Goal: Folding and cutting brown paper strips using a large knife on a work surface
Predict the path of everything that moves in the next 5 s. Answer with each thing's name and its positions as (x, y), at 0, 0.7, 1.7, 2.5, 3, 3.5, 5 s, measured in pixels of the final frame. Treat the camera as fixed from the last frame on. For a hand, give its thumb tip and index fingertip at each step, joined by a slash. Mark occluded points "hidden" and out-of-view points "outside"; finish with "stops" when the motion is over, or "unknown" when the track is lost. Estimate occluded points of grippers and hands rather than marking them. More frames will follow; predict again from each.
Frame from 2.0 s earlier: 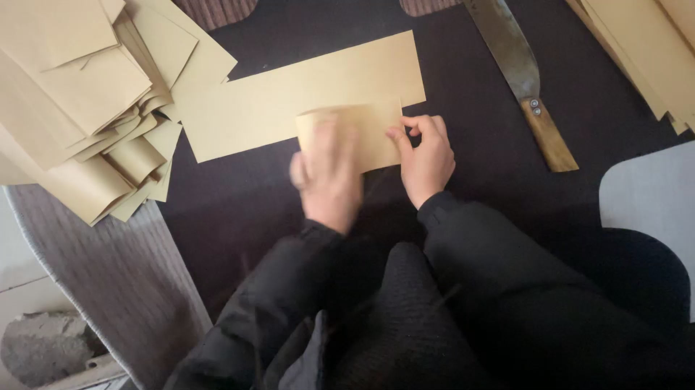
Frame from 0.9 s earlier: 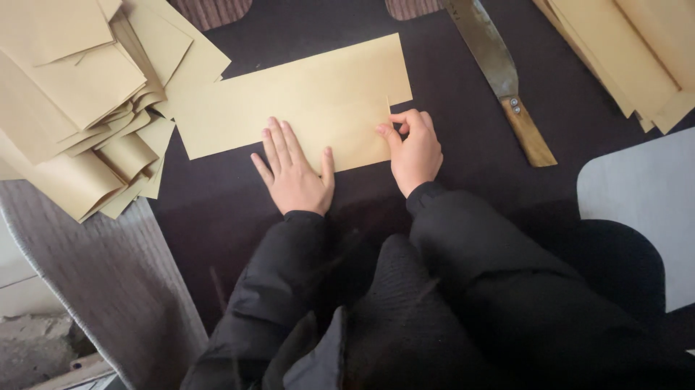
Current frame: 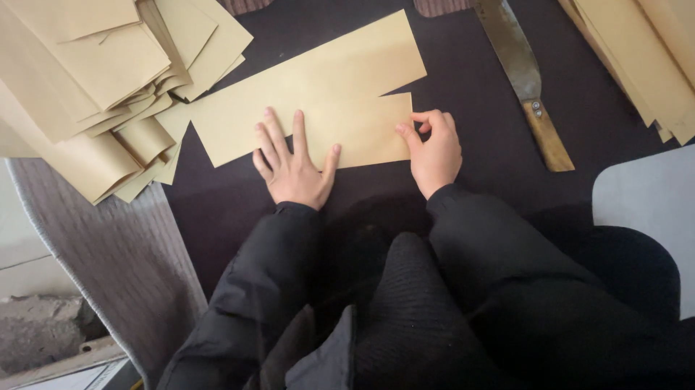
large knife with wooden handle: (526, 83) (526, 83) (526, 83) (526, 83) (523, 83) (425, 129) (527, 68)
brown paper strip: (358, 132) (361, 139) (391, 152) (399, 157) (335, 155) (307, 149) (379, 198)
left hand: (339, 147)/(298, 112) (315, 155)/(303, 126) (373, 159)/(370, 151) (396, 187)/(388, 148) (327, 155)/(337, 148) (301, 136)/(307, 146) (359, 202)/(366, 217)
right hand: (398, 125)/(412, 123) (401, 130)/(415, 126) (390, 150)/(399, 118) (454, 115)/(443, 111) (520, 125)/(540, 114) (460, 163)/(470, 134) (525, 124)/(547, 99)

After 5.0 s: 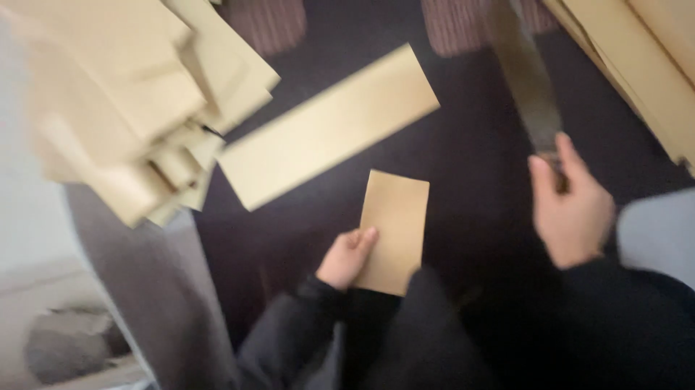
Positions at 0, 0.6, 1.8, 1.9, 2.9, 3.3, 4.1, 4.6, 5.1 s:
large knife with wooden handle: (538, 114) (537, 132) (530, 130) stops
brown paper strip: (393, 230) (135, 29) (161, 49) stops
brown paper strip: (329, 127) (329, 127) (358, 182) (391, 180) (366, 157) (366, 159) (388, 207) (395, 209) (404, 189)
left hand: (374, 232)/(381, 247) (110, 60)/(57, 59) (340, 182)/(332, 180) (358, 184)/(359, 186) (322, 144)/(350, 126) (344, 151)/(343, 160) (382, 206)/(396, 182) (388, 201)/(403, 196) (370, 199)/(367, 209)
right hand: (538, 163)/(560, 140) (523, 174)/(542, 159) (391, 207)/(382, 206) (400, 199)/(381, 207) (396, 204)/(385, 203) (391, 214)/(391, 195) (409, 165)/(412, 166) (416, 163)/(421, 167) (470, 145)/(467, 151)

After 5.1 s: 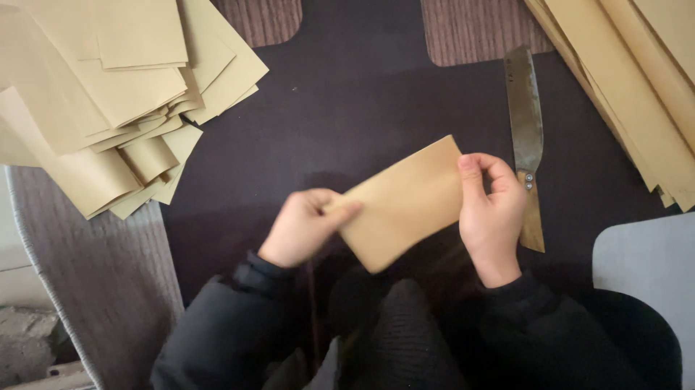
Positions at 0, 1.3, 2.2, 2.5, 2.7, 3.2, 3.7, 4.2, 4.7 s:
large knife with wooden handle: (526, 146) (526, 146) (526, 146) (526, 150) (518, 146) (412, 182) (410, 190) (429, 178) (518, 121)
brown paper strip: (400, 203) (385, 248) (391, 202) (356, 210) (341, 196) (302, 182) (339, 204) (367, 177) (165, 48)
left hand: (358, 206)/(354, 216) (387, 210)/(378, 205) (380, 207)/(375, 201) (341, 190)/(344, 190) (319, 175)/(327, 180) (279, 161)/(283, 167) (338, 200)/(332, 179) (336, 198)/(339, 214) (158, 89)/(174, 136)
right hand: (466, 159)/(462, 164) (387, 195)/(386, 203) (498, 143)/(459, 146) (509, 181)/(555, 167) (504, 189)/(529, 177) (431, 216)/(442, 192) (429, 216)/(438, 191) (435, 208)/(448, 184) (514, 157)/(537, 139)

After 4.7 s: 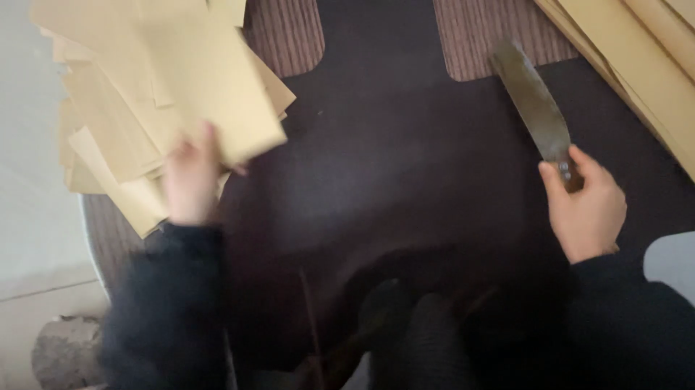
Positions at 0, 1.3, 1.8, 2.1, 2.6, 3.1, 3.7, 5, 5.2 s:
large knife with wooden handle: (548, 132) (542, 148) stops
brown paper strip: (212, 87) (195, 75) stops
long brown paper strip: hidden outside outside (470, 142) (332, 181) (340, 191) (367, 210) stops
left hand: (206, 123)/(219, 163) (415, 152)/(414, 118) (415, 150)/(416, 122) (407, 142)/(365, 105) (253, 224)/(231, 180) (262, 236)/(261, 202) (273, 229)/(285, 207) (365, 265)/(375, 229) (444, 218)/(455, 184)
right hand: (547, 168)/(571, 149) (659, 6)/outside outside/(667, 1) (406, 182)/(404, 177) (367, 245)/(381, 209) (388, 166)/(383, 180) (466, 209)/(485, 201) (477, 200)/(488, 191) (476, 201)/(490, 191)

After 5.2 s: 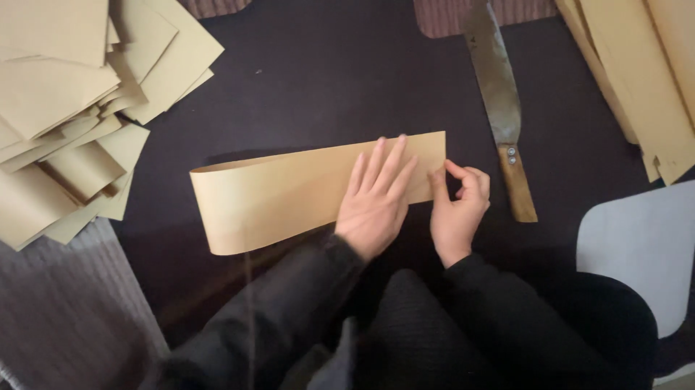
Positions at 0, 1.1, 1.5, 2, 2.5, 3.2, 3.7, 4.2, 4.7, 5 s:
long brown paper strip: (320, 188) (318, 189) (317, 189) (323, 185) (328, 185) (319, 186) (324, 182) (365, 200) (383, 237) (368, 210)
left hand: (403, 196)/(415, 159) (416, 189)/(425, 151) (415, 190)/(424, 151) (371, 194)/(370, 150) (295, 196)/(263, 155) (245, 192)/(176, 164) (204, 194)/(192, 198) (350, 205)/(357, 193) (305, 186)/(314, 194) (322, 221)/(267, 124)
right hand: (433, 173)/(448, 162) (431, 173)/(446, 158) (432, 175)/(441, 153) (434, 176)/(443, 152) (435, 175)/(445, 153) (436, 175)/(446, 155) (462, 156)/(467, 144) (373, 196)/(364, 186) (391, 186)/(411, 180) (497, 135)/(493, 132)

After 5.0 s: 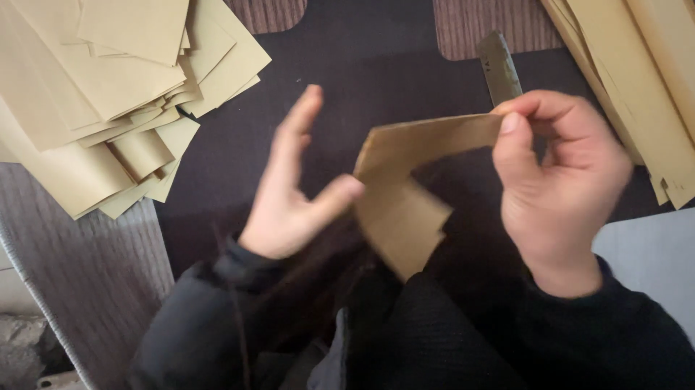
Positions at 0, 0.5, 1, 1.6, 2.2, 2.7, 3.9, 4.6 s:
large knife with wooden handle: (504, 87) (515, 132) (472, 132) (435, 165) (436, 148) (494, 114) stops
long brown paper strip: (396, 179) (333, 167) (313, 162) (356, 176) (373, 185) (313, 125) (321, 111) (325, 128)
left hand: (357, 185)/(318, 100) (305, 143)/(317, 151) (298, 134)/(307, 147) (326, 147)/(327, 150) (342, 151)/(347, 151) (276, 113)/(272, 107) (303, 145)/(284, 129) (292, 122)/(289, 127)
right hand: (510, 112)/(507, 111) (495, 154)/(529, 134) (481, 184)/(498, 162) (456, 198)/(471, 175) (448, 186)/(463, 164) (498, 154)/(520, 137) (376, 188)/(383, 188) (389, 225)/(386, 218)

